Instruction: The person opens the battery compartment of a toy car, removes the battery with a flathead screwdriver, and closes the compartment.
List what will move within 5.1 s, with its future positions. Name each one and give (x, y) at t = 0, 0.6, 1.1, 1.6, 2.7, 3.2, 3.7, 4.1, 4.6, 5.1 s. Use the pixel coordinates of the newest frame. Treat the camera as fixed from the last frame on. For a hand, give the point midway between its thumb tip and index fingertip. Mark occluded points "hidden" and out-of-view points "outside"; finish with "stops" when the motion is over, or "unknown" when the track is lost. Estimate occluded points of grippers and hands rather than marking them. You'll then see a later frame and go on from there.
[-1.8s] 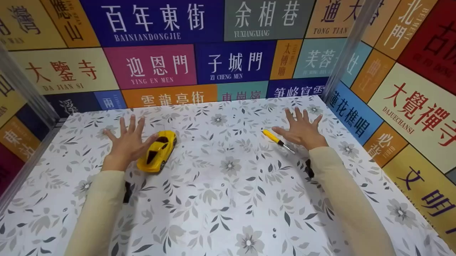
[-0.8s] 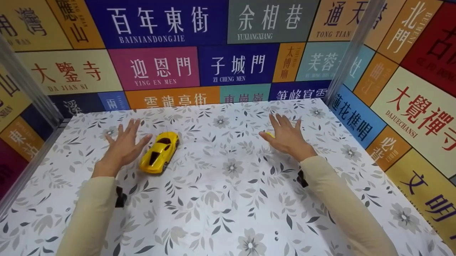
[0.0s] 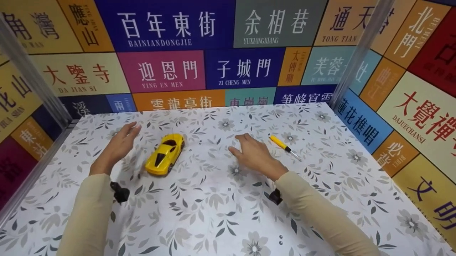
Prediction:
yellow toy car: (165, 154) (165, 154) (165, 154) (165, 154) (167, 154) (174, 153) (182, 153) (192, 152) (206, 145) (211, 144)
left hand: (144, 120) (150, 118) (160, 121) (168, 128) (166, 136) (169, 135) (176, 136) (184, 133) (194, 128) (198, 127)
right hand: (237, 138) (200, 155) (187, 158) (181, 159) (180, 155) (187, 153) (196, 153) (208, 151) (224, 143) (230, 139)

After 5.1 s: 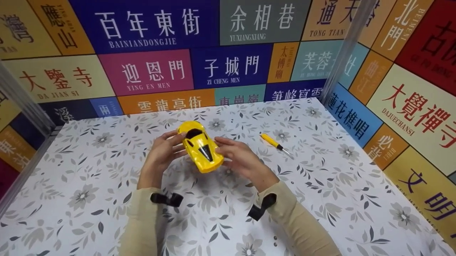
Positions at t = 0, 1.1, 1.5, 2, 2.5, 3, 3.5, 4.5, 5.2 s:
yellow toy car: (200, 146) (197, 140) (198, 138) (202, 135) (210, 133) (215, 134) (218, 133) (215, 132) (218, 130)
right hand: (220, 141) (221, 142) (223, 142) (232, 135) (242, 126) (249, 122) (252, 120) (248, 125) (251, 125)

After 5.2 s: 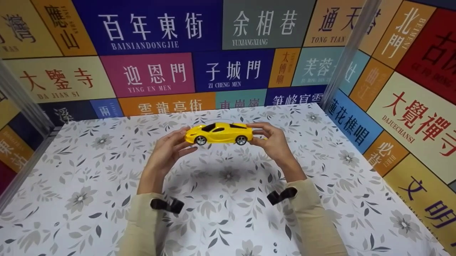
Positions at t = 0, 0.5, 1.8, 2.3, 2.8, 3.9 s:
yellow toy car: (219, 134) (224, 129) (216, 133) (211, 134) (212, 142) (216, 156)
black battery cover: hidden hidden (218, 133) (214, 135) (214, 143) (217, 156)
right hand: (252, 129) (257, 126) (250, 125) (243, 131) (236, 138) (228, 145)

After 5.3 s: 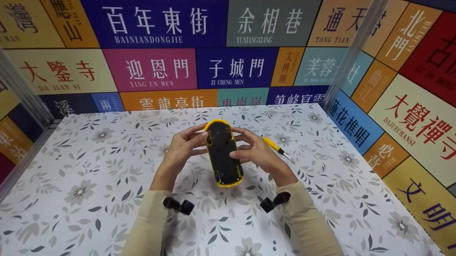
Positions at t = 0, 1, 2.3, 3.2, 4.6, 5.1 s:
yellow toy car: (224, 154) (228, 142) (225, 141) (227, 144) (216, 157) (214, 173)
black battery cover: (224, 154) (229, 144) (226, 143) (228, 145) (248, 128) (242, 126)
left hand: (212, 126) (222, 129) (221, 136) (224, 142) (212, 154) (210, 171)
right hand: (235, 137) (242, 127) (242, 126) (239, 136) (263, 121) (257, 118)

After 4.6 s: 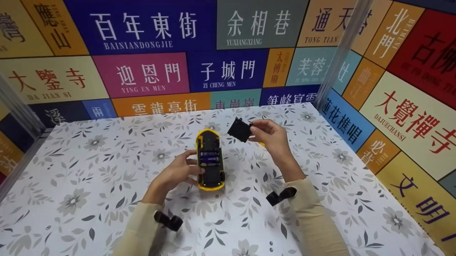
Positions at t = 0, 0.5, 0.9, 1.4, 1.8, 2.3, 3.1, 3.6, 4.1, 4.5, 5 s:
yellow toy car: (209, 160) (208, 176) stops
black battery cover: (240, 129) (234, 129) (229, 129) (229, 140) (231, 142) (224, 143) stops
yellow-handled screwdriver: (262, 144) (262, 144) (262, 144) (262, 144) (262, 144) (260, 145) (256, 145) (255, 144) (241, 145) (229, 149) (194, 157)
left hand: (205, 157) (204, 174) stops
right hand: (256, 123) (250, 119) (246, 120) (248, 130) (252, 134) (259, 133) (267, 139) (269, 138) (257, 137) (250, 131) (243, 127)

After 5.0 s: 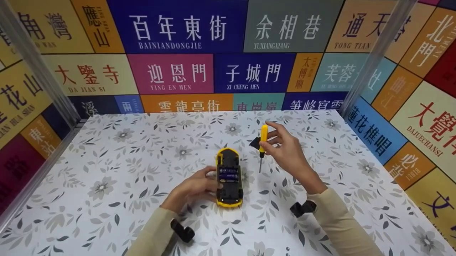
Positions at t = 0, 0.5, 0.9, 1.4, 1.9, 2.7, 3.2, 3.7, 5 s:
yellow-handled screwdriver: (263, 146) (255, 149) (253, 149) (249, 152) (249, 152) (249, 153) (249, 154) (252, 153) (255, 154)
right hand: (266, 130) (260, 136) (259, 138) (255, 143) (256, 144) (256, 145) (254, 148) (258, 145) (261, 146)

